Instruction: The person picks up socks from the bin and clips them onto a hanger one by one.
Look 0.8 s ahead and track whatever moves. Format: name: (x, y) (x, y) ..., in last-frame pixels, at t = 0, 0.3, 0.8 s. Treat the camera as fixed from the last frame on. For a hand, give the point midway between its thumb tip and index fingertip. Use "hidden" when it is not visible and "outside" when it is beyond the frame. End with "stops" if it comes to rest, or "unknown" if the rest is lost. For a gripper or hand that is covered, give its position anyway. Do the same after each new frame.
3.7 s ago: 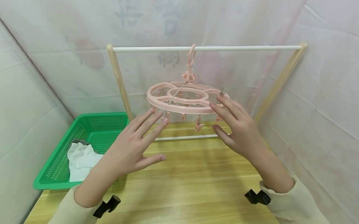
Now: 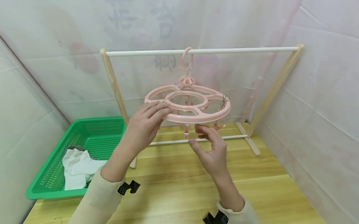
right hand: (197, 134) (188, 130) (186, 134)

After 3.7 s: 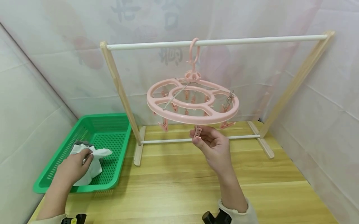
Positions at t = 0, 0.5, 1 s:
white sock: (94, 157) (106, 148) (122, 145)
left hand: (97, 158) (103, 140) (110, 127)

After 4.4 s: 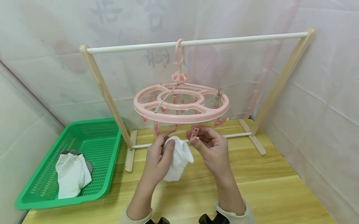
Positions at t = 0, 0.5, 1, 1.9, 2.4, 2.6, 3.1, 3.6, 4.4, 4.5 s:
white sock: (178, 159) (175, 163) (180, 162) (180, 160) (184, 161) (184, 163) (185, 162) (188, 163) (187, 159) (187, 159)
left hand: (180, 138) (177, 144) (186, 150) (187, 146) (192, 148) (192, 148) (191, 146) stops

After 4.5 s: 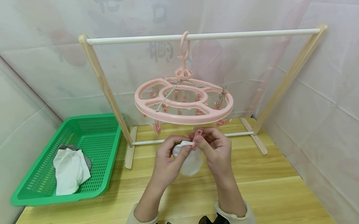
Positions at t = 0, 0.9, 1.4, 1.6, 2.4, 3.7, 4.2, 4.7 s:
white sock: (190, 160) (167, 161) stops
left hand: (195, 145) (192, 127) (194, 120) (192, 119) (183, 120) (178, 122) (194, 130) (189, 124)
right hand: (201, 135) (197, 134) (195, 134) (193, 134) (205, 134) (224, 113) (218, 119) (212, 121)

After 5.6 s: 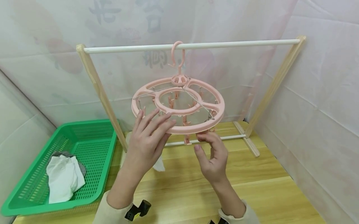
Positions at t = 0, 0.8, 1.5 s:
right hand: (202, 141) (189, 141) (184, 146)

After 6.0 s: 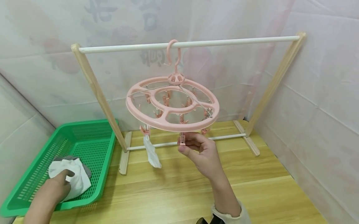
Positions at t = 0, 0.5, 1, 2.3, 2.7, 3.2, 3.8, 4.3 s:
white sock: (73, 176) (76, 172) (88, 164) (108, 159) (123, 166) (143, 172) (160, 168) (171, 168)
left hand: (73, 182) (72, 170) (91, 166) (115, 159) (129, 162) (149, 160) (170, 156) (181, 153)
right hand: (185, 143) (186, 143) (186, 143) (185, 142) (186, 142) (188, 141) (192, 139) (194, 141)

